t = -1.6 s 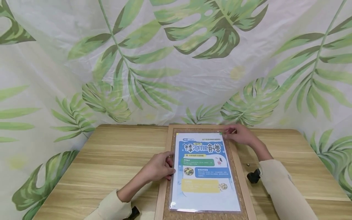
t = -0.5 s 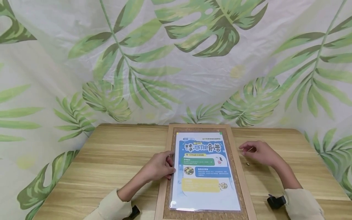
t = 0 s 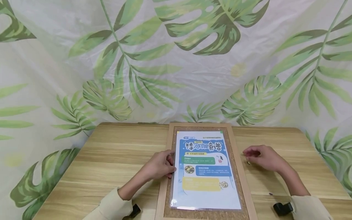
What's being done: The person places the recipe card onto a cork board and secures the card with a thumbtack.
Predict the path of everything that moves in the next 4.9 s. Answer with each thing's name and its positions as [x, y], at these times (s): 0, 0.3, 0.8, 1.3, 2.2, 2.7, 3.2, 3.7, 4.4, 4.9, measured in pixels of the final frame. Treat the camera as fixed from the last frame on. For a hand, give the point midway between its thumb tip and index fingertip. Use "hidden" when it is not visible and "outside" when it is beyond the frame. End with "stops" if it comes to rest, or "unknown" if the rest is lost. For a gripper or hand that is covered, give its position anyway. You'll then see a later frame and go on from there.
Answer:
small metal thumbtack: [249, 163] [249, 163] [247, 163] [247, 165] [246, 167] [247, 170] hidden hidden hidden hidden
right hand: [237, 156] [239, 159] [238, 164] [239, 166] [239, 169] [239, 169] [227, 169] [217, 170] [199, 183] [186, 193]

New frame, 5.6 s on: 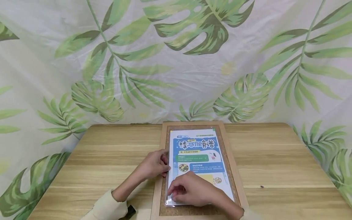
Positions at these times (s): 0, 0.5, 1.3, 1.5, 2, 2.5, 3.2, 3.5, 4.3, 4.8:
right hand: [165, 197] [161, 200] [161, 202] [160, 203] [160, 201] [163, 198] [162, 198] [162, 198] [162, 199] [167, 199]

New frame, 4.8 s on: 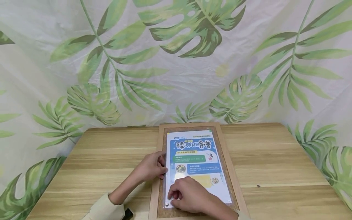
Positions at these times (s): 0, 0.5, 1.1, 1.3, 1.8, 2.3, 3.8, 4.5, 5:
small dark thumbtack: [259, 186] [259, 186] [259, 186] [259, 186] [259, 186] [259, 186] [259, 186] [256, 188] [252, 189]
right hand: [164, 201] [175, 198] [188, 197] [193, 197] [208, 194] [223, 190] [248, 184] [246, 188] [243, 189]

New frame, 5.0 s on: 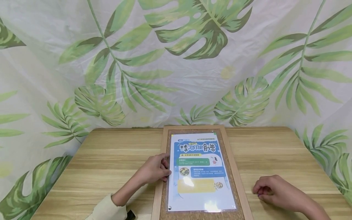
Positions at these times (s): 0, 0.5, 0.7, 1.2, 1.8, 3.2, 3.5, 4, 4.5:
small dark thumbtack: [257, 195] [251, 194] [248, 195] [239, 196] [229, 194] [230, 206] stops
right hand: [248, 194] [243, 193] [239, 194] [231, 195] [222, 194] [221, 205] stops

